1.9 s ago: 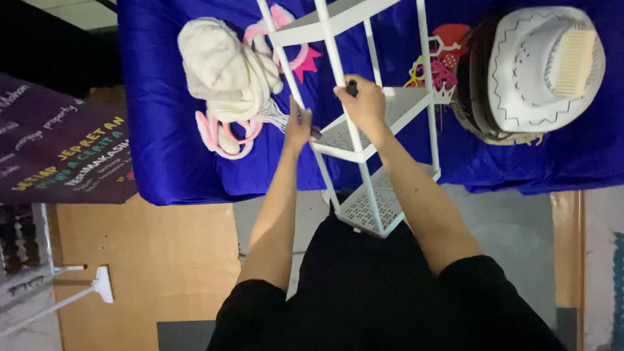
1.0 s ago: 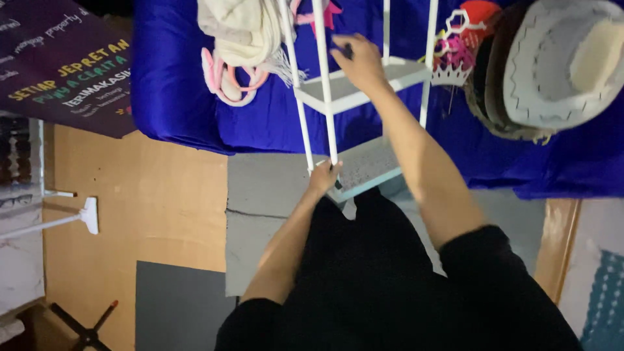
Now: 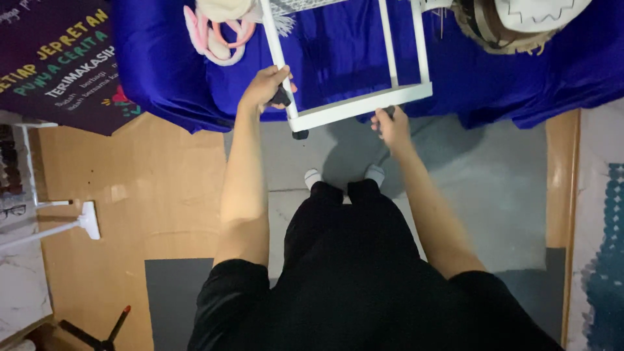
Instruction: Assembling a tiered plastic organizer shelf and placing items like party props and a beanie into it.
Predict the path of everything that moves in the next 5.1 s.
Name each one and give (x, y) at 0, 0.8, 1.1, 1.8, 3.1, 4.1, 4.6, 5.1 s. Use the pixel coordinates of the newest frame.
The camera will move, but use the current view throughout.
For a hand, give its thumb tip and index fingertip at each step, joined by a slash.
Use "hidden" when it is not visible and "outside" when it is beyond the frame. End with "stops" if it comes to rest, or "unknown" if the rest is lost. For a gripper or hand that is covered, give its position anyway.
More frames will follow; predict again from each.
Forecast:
white tiered plastic shelf: (346, 44) (348, 36) (341, 35) (333, 45) (326, 38) stops
black caster wheel: (387, 114) (374, 98) (365, 91) (421, 120) (408, 106) (396, 110) (406, 105) (403, 105)
black caster wheel: (280, 96) (273, 84) hidden hidden hidden hidden hidden hidden
left hand: (289, 68)/(291, 78) (282, 81)/(273, 72) (351, 111)/(348, 73) (359, 103)/(346, 91) (387, 106)/(393, 81) (383, 95)/(382, 94) (380, 96)/(387, 85) (386, 88)/(384, 87)
right hand: (378, 108)/(377, 110) (365, 109)/(377, 95) (356, 96)/(363, 99) (416, 115)/(416, 112) (418, 92)/(412, 85) (406, 97)/(390, 105) (395, 108)/(414, 92) (403, 97)/(403, 98)

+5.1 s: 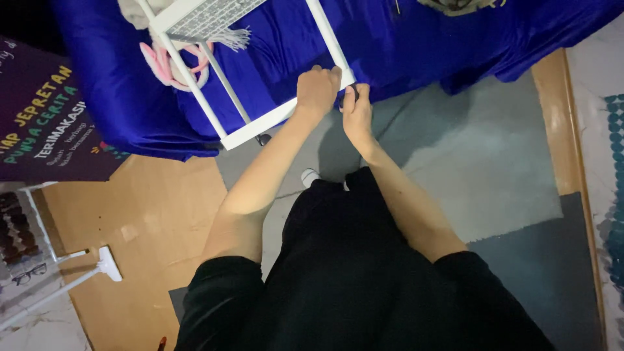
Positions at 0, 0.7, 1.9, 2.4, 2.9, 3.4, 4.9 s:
white tiered plastic shelf: (255, 49) (254, 46) (298, 37) (303, 36) (299, 41) (316, 43) (316, 53)
black caster wheel: (351, 95) (352, 90) hidden (394, 53) (391, 52) (403, 47) (403, 52)
black caster wheel: hidden hidden hidden (276, 120) (283, 114) (299, 142) (309, 133)
left hand: (333, 81)/(330, 80) (330, 74)/(332, 68) (281, 115)/(276, 101) (287, 75)/(280, 107) (271, 67)/(272, 109) (280, 107)/(289, 99) (306, 97)/(295, 104)
right hand: (349, 86)/(351, 87) (369, 74)/(345, 91) (364, 53)/(369, 39) (282, 128)/(283, 109) (285, 125)/(284, 98) (302, 131)/(297, 131) (312, 113)/(299, 136)

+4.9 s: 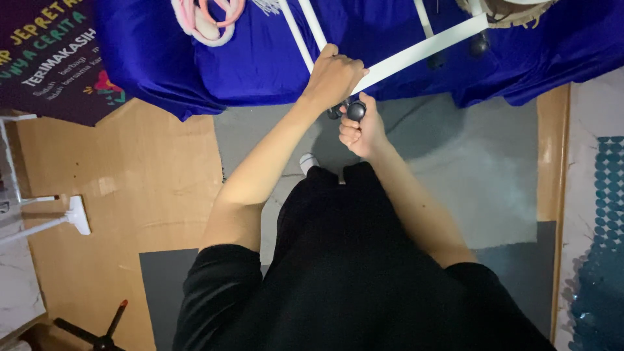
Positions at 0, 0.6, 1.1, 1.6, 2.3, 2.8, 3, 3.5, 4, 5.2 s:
white tiered plastic shelf: (390, 29) (396, 30) (390, 31) (398, 29) (393, 31) (393, 32) (388, 31) (384, 36) (385, 34) (375, 29)
black caster wheel: (479, 45) (486, 49) (480, 49) (501, 41) (492, 41) (490, 40) (485, 49) (479, 53) (480, 52) (461, 69)
left hand: (366, 72)/(353, 78) (369, 70)/(357, 76) (373, 72)/(361, 80) (376, 71)/(364, 79) (372, 71)/(359, 79) (373, 70)/(360, 79) (370, 72)/(358, 79) (357, 75)/(346, 83) (360, 77)/(348, 84) (351, 103)/(341, 93)
right hand: (364, 91)/(345, 111) (373, 91)/(350, 108) (342, 118)/(361, 101) (348, 113)/(360, 106) (357, 107)/(352, 117) (358, 101)/(353, 114) (353, 101)/(350, 113) (342, 114)/(341, 110) (344, 106)/(340, 110) (364, 111)/(358, 145)

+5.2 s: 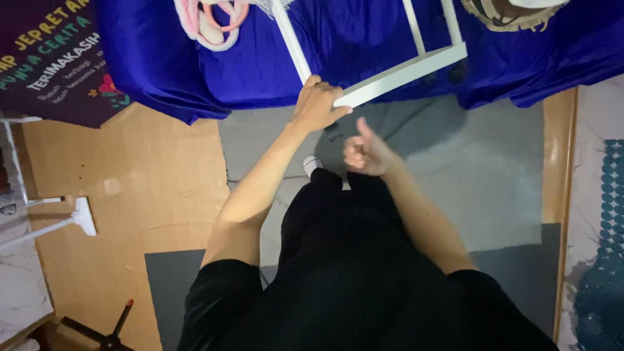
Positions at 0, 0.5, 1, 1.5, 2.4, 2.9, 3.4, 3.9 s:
white tiered plastic shelf: (371, 39) (361, 3) outside outside outside (347, 56) (343, 79) (336, 96)
black caster wheel: (456, 74) (441, 70) (430, 66) (423, 59) hidden hidden hidden hidden
left hand: (350, 111)/(340, 101) (350, 102)/(342, 91) (341, 109)/(330, 101) (308, 59)/(295, 51) outside (263, 101)/(282, 99) (267, 116)/(275, 116) (287, 140)/(290, 140)
right hand: (363, 118)/(358, 152) (403, 3)/(404, 6) outside outside (412, 12)/(406, 32) (418, 82)/(413, 78) (406, 97)/(396, 96) (397, 131)/(394, 127)

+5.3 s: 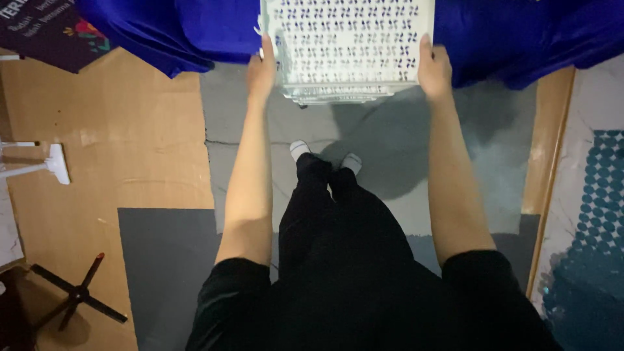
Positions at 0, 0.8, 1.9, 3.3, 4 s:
white tiered plastic shelf: (348, 47) (342, 32) (347, 49) (374, 17) outside
left hand: (268, 38)/(267, 51) (256, 37)/(259, 53) (256, 56)/(274, 84) (146, 52)/(214, 62) outside
right hand: (428, 34)/(425, 50) (422, 37)/(413, 46) (430, 39)/(418, 57) outside outside

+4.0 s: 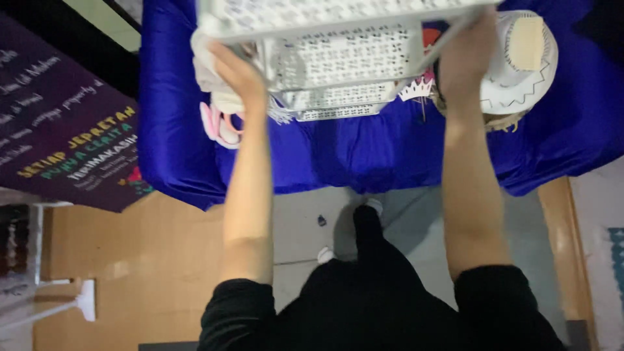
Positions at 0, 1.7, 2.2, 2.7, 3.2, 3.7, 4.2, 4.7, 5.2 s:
white tiered plastic shelf: (346, 49) hidden (343, 19) (351, 22) (335, 98) stops
black caster wheel: (322, 220) (322, 220) (322, 220) (322, 220) (322, 220) (322, 220) (322, 220) (289, 105) (246, 129)

